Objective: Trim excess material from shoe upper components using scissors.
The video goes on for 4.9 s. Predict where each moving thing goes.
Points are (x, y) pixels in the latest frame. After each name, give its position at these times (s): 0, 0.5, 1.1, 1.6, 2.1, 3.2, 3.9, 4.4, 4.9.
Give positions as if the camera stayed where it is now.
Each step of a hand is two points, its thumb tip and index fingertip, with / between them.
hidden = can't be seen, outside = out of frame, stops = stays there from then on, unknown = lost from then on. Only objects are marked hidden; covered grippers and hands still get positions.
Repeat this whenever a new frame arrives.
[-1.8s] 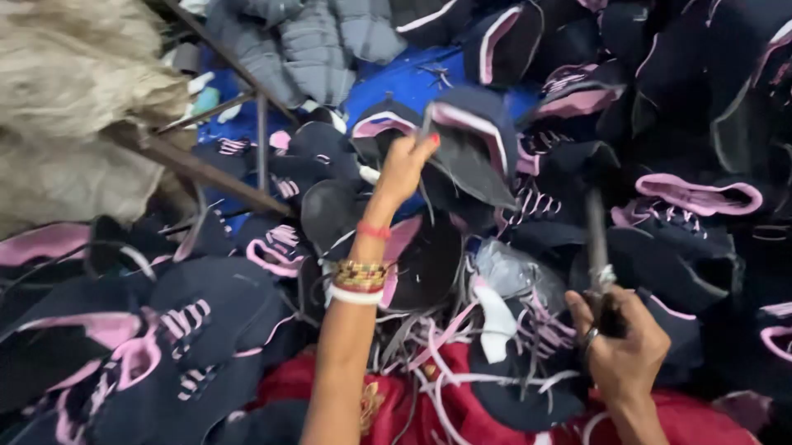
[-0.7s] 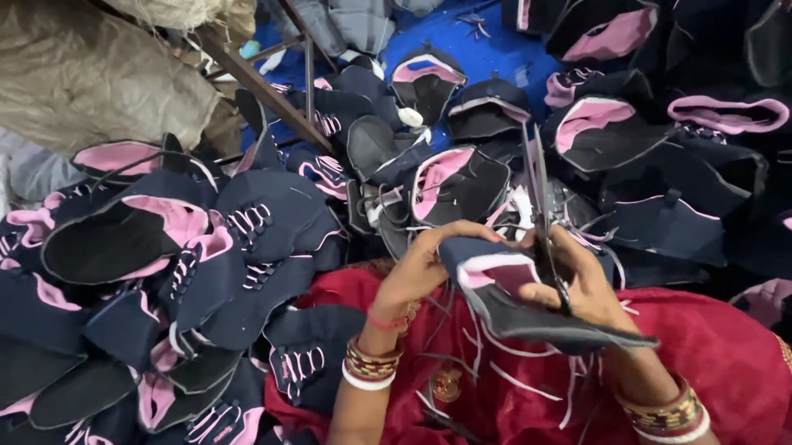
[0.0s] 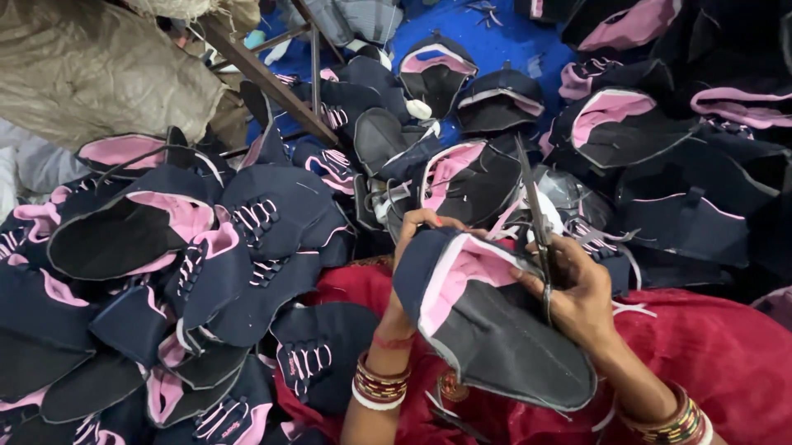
large metal scissors: (538, 229) (535, 250) (536, 233) (532, 274) (531, 282) (534, 284) stops
navy shoe upper with pink lining: (489, 315) (509, 334) (486, 321) (420, 294) (422, 331) (425, 339) (453, 342) (456, 342) (481, 351)
left hand: (438, 249)/(440, 224) (474, 273)/(496, 247) (462, 286)/(474, 261) (370, 239)/(367, 230) (378, 259)/(390, 236) (380, 286)/(381, 266) (400, 257)/(405, 254) (411, 262)/(412, 256) (430, 263)/(431, 254)
right hand: (519, 277)/(533, 245) (534, 280)/(550, 245) (515, 282)/(546, 246) (524, 309)/(545, 261) (545, 296)/(554, 262) (572, 301)/(557, 265) (568, 287)/(563, 264) (576, 305)/(562, 269) (559, 281)/(563, 268)

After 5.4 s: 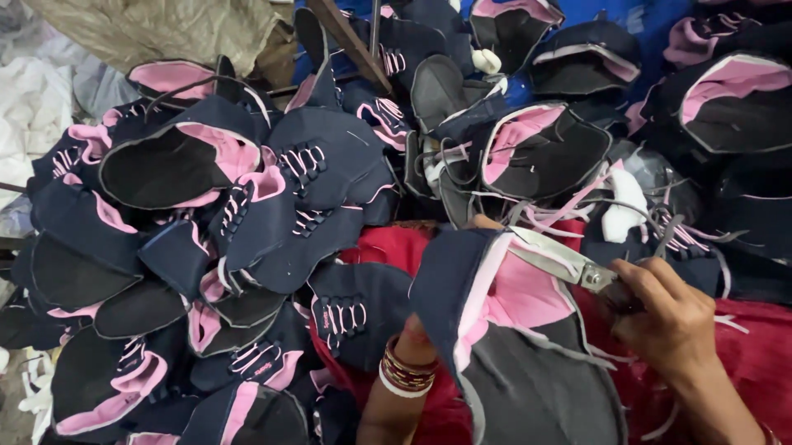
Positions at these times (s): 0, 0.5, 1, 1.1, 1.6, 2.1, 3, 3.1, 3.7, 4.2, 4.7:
large metal scissors: (590, 277) (542, 276) (545, 280) (547, 282) (560, 272) (582, 262) (572, 271) (573, 273) (674, 213) (640, 237) (674, 250)
navy shoe upper with pink lining: (514, 334) (471, 320) (459, 330) (457, 331) (453, 291) (522, 320) (481, 264) (480, 268) (567, 310) (528, 288) (536, 315)
left hand: (488, 265)/(501, 240) (429, 224)/(433, 207) (455, 230)/(455, 210) (459, 238)/(459, 217) (483, 237)/(481, 212) (499, 236)/(490, 196) (438, 283)/(462, 247) (439, 282)/(470, 249) (509, 281)/(538, 266) (469, 259)/(498, 232) (488, 286)/(513, 252)
right hand: (628, 310)/(620, 264) (546, 310)/(559, 287) (559, 319)/(569, 269) (573, 315)/(572, 273) (571, 313)/(585, 274) (608, 286)/(611, 264) (581, 297)/(597, 262) (588, 294)/(598, 266) (648, 252)/(636, 246) (592, 293)/(609, 270) (606, 298)/(616, 291)

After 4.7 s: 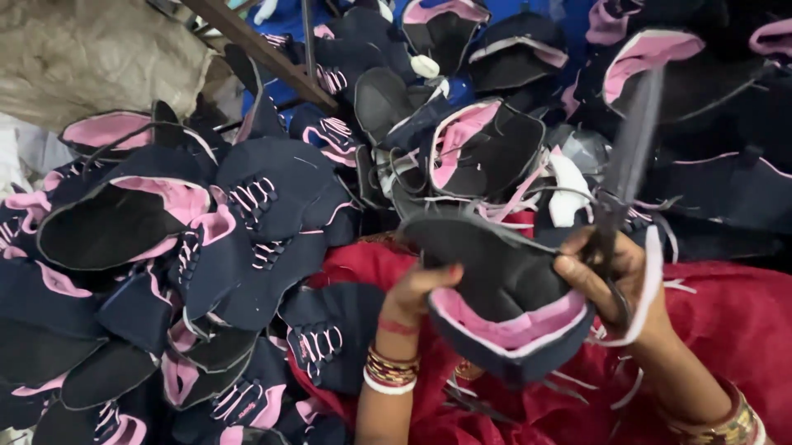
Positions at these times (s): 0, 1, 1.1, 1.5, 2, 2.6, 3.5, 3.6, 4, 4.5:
large metal scissors: (611, 208) (558, 274) (559, 276) (566, 267) (578, 259) (578, 263) (583, 251) (581, 249) (592, 234) (633, 177)
navy shoe upper with pink lining: (501, 294) (425, 298) (426, 296) (449, 284) (451, 276) (470, 280) (486, 297) (478, 295) (469, 292) (512, 291)
left hand: (453, 275)/(472, 238) (383, 268)/(396, 256) (383, 266)/(398, 256) (409, 264)/(406, 251) (404, 257)/(402, 241) (432, 269)/(431, 252) (442, 266)/(447, 242) (436, 267)/(441, 237) (439, 266)/(449, 234) (467, 288)/(467, 244)
right hand: (561, 265)/(569, 257) (579, 310)/(582, 251) (581, 312)/(582, 255) (579, 304)/(588, 250) (610, 282)/(597, 241) (601, 258)/(603, 244) (613, 275)/(603, 235) (619, 272)/(605, 236) (581, 262)/(599, 239) (573, 226)/(585, 222)

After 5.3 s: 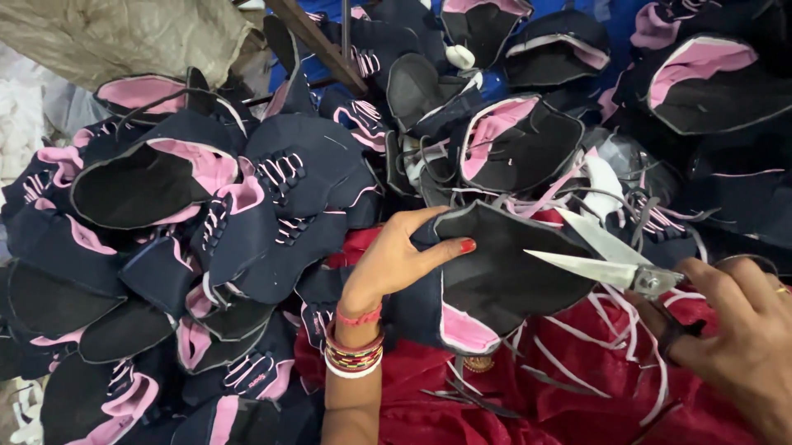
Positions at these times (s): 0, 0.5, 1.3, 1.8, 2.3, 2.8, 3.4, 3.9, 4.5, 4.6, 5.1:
large metal scissors: (647, 279) (657, 280) (677, 289) (676, 288) (674, 299) (727, 169) (727, 175) (739, 167) (688, 171) (647, 174) (643, 209)
navy shoe upper with pink lining: (489, 278) (497, 284) (491, 276) (483, 281) (486, 282) (98, 115) hidden hidden hidden hidden hidden
navy shoe upper with pink lining: (556, 51) (556, 51) (556, 51) (556, 51) (556, 51) (556, 51) (554, 33) (567, 53) (679, 254) (625, 252) (590, 323)
left hand: (470, 250)/(468, 224) (478, 257)/(475, 227) (485, 263)/(496, 231) (483, 265)/(499, 235) (479, 280)/(508, 249) (113, 244)/(83, 204) (548, 61)/(556, 41) (525, 67)/(547, 47) (524, 198)/(526, 157) (537, 181)/(547, 144) (550, 252)/(570, 239)
right hand: (646, 302)/(691, 267) (680, 314)/(693, 274) (755, 350)/(727, 284) (748, 340)/(719, 280) (744, 355)/(724, 289) (678, 214)/(707, 213) (677, 188)/(696, 193) (682, 180)/(703, 182) (642, 221)/(661, 193) (626, 232)/(645, 202) (602, 266)/(621, 235)

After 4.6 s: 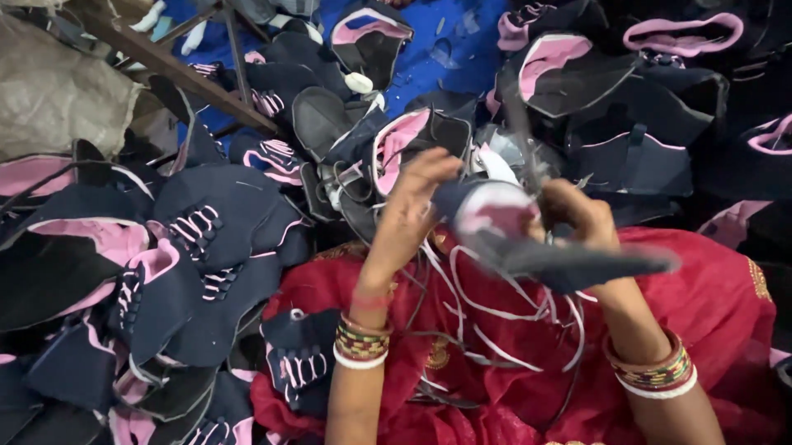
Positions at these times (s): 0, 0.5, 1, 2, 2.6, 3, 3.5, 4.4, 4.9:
large metal scissors: (532, 167) (537, 199) (497, 237) (507, 262) (510, 266) (517, 269) (520, 263) (495, 275) (482, 282)
navy shoe upper with pink lining: (532, 241) (512, 318) (445, 306) (446, 335) (444, 337) (448, 336) (466, 343) (404, 347) (447, 364)
left hand: (438, 197)/(436, 163) (462, 262)/(473, 247) (424, 262)/(438, 233) (376, 259)/(368, 240) (362, 256)/(365, 235) (379, 263)/(382, 237) (424, 275)/(424, 244) (388, 250)/(364, 207) (361, 391)/(380, 373)
right hand: (530, 222)/(538, 191) (518, 258)/(526, 226) (483, 278)/(501, 237) (512, 276)/(529, 244) (525, 268)/(529, 251) (533, 274)/(538, 249) (537, 258)/(540, 246) (529, 288)/(513, 262) (491, 301)/(499, 262)

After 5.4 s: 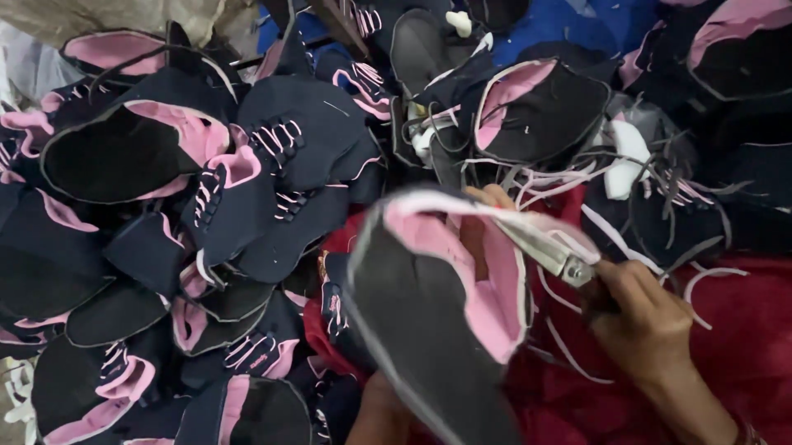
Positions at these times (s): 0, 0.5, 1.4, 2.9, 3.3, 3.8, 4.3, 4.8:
large metal scissors: (569, 267) (571, 251) (585, 294) (645, 200) (547, 124) (638, 91) (574, 172) (560, 171)
navy shoe upper with pink lining: (439, 303) (484, 274) (501, 229) (489, 318) (467, 286) (490, 176) (449, 193) (459, 195)
left hand: (415, 380)/(444, 366) (410, 392)/(432, 381) (454, 253)/(470, 249) (471, 250)/(491, 241) (369, 331)/(401, 193) (423, 161)/(449, 128) (424, 156)/(429, 127) (432, 166)/(438, 140)
right hand: (597, 291)/(599, 263) (581, 283)/(607, 245) (566, 298)/(569, 262) (565, 266)/(589, 219) (540, 214)/(558, 168) (576, 165)/(585, 152) (549, 218)/(582, 165) (571, 197)/(590, 165)

